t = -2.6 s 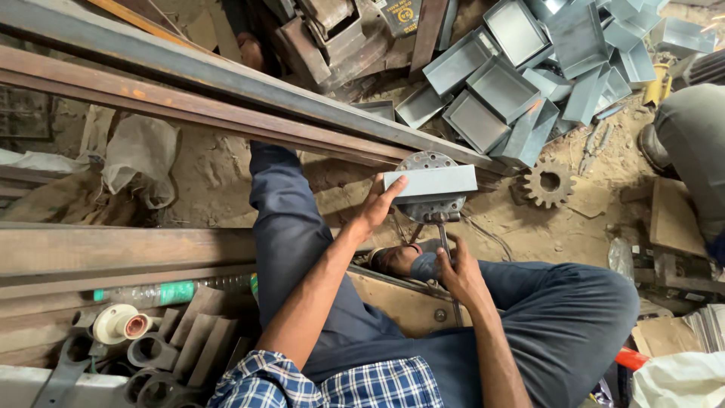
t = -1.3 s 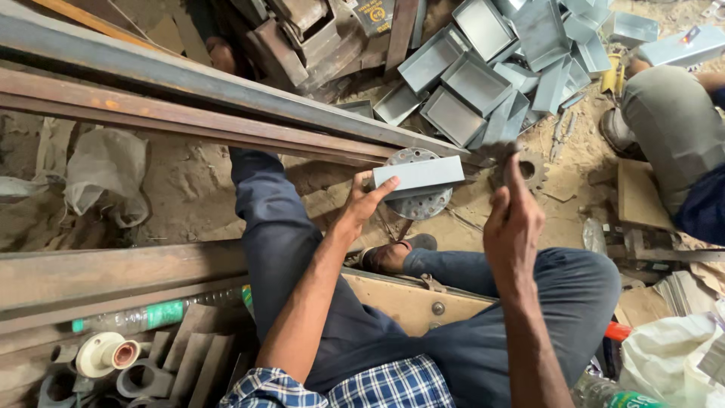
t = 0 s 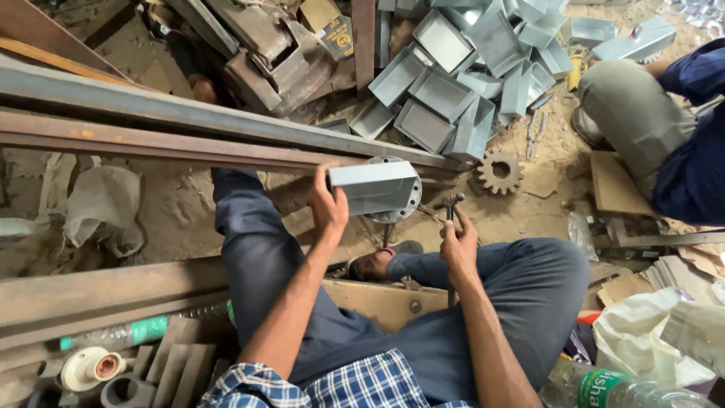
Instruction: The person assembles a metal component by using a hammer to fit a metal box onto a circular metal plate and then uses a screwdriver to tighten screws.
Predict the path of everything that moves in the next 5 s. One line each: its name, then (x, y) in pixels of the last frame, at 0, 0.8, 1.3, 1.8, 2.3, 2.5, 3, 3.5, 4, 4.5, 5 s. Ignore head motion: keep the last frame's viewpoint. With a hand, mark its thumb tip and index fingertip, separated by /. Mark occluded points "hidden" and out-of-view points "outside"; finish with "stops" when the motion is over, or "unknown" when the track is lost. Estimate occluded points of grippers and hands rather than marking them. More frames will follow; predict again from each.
grey sheet-metal box: (373, 186) (373, 182) (375, 178) (379, 176) (393, 169) (406, 167) (396, 181) (379, 174) stops
ball-peen hammer: (451, 221) (451, 203) (452, 195) (450, 193) (457, 202) (447, 201) (466, 174) (446, 203) (450, 215) (449, 177) (449, 177)
left hand: (335, 182)/(335, 164) (356, 143)/(359, 124) (343, 194)/(337, 172) (347, 190)/(339, 170) (386, 159)/(385, 148) (406, 142)/(395, 149) (406, 149)/(397, 131) (417, 148)/(415, 142) (436, 193)/(464, 178) (455, 210)/(478, 194) (458, 208)/(484, 195)
right hand: (447, 223)/(456, 205) (451, 213)/(462, 184) (448, 202)/(447, 198) (441, 201)/(440, 204) (457, 203)/(447, 204) (448, 205)/(440, 206) (459, 180)/(453, 181) (447, 202)/(438, 211) (446, 202)/(441, 206) (436, 208)/(428, 200) (434, 209)/(427, 201)

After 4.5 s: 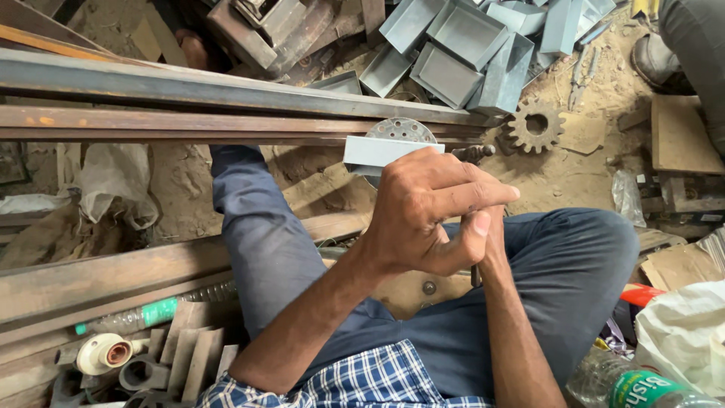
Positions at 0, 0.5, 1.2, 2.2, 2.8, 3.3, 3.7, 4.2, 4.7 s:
ball-peen hammer: (476, 156) (475, 157) (471, 161) (468, 165) (473, 177) (467, 181) (464, 181) (470, 176) (469, 178)
left hand: (476, 216)/(507, 195) (479, 214)/(514, 198) (463, 217)/(520, 204) (456, 221)/(496, 209) (419, 193)/(408, 180) (281, 237)/(235, 249) (297, 239)/(254, 256) (305, 230)/(249, 234) (306, 230)/(243, 236)
right hand: (459, 194)/(450, 184) (457, 194)/(449, 184) (454, 204)/(455, 195) (449, 196)/(433, 193) (474, 182)/(464, 190) stops

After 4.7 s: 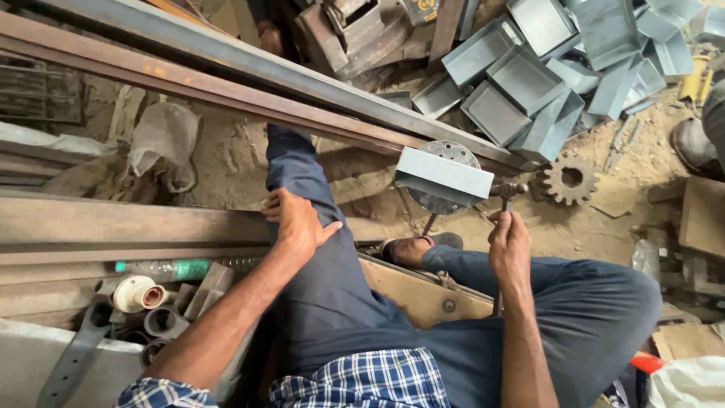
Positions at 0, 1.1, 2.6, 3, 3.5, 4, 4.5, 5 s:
grey sheet-metal box: (444, 176) (444, 176) (465, 175) (465, 175) (438, 178) (434, 179) (439, 178) (441, 184)
ball-peen hammer: (505, 209) (504, 208) (546, 183) (528, 233) (506, 235) (503, 231) (510, 199) (531, 191)
left hand: (336, 225)/(275, 217) (332, 229)/(287, 219) (457, 145)/(450, 124) (464, 145)/(451, 132) (458, 160)/(446, 139) (453, 158)/(438, 145) (450, 160)/(428, 129) (453, 164)/(430, 133)
right hand: (505, 213)/(493, 220) (504, 211)/(492, 217) (538, 187)/(535, 188) (531, 232)/(515, 233) (526, 221)/(499, 225) (513, 222)/(494, 224) (506, 205)/(502, 206) (521, 197)/(514, 202)

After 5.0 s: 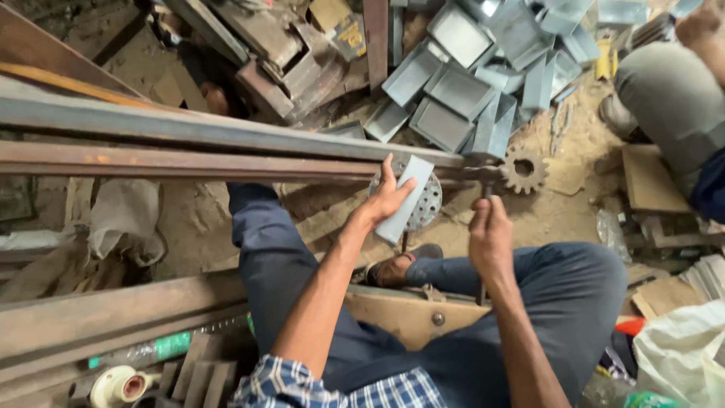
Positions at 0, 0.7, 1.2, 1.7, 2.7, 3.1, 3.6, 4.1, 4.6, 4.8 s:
grey sheet-metal box: (406, 199) (418, 189) (415, 190) (419, 191) (415, 192) (415, 187) (414, 189) (405, 243) stops
ball-peen hammer: (487, 194) (481, 219) (476, 188) (488, 230) (465, 231) (540, 236) (471, 242) (472, 242) (445, 201) (420, 202)
left hand: (412, 179)/(385, 152) (433, 212)/(402, 150) (422, 213)/(406, 146) (425, 212)/(404, 144) (445, 208)/(397, 169) (441, 207)/(391, 168) (441, 216)/(393, 170) (411, 220)/(399, 224) (411, 219)/(398, 216) (411, 218)/(392, 218)
right hand: (478, 201)/(474, 207) (481, 224)/(474, 227) (471, 204)/(473, 201) (492, 223)/(476, 233) (470, 245)/(476, 246) (521, 244)/(515, 248) (463, 253)/(468, 239) (471, 251)/(479, 227) (450, 228)/(446, 195) (431, 218)/(424, 186)

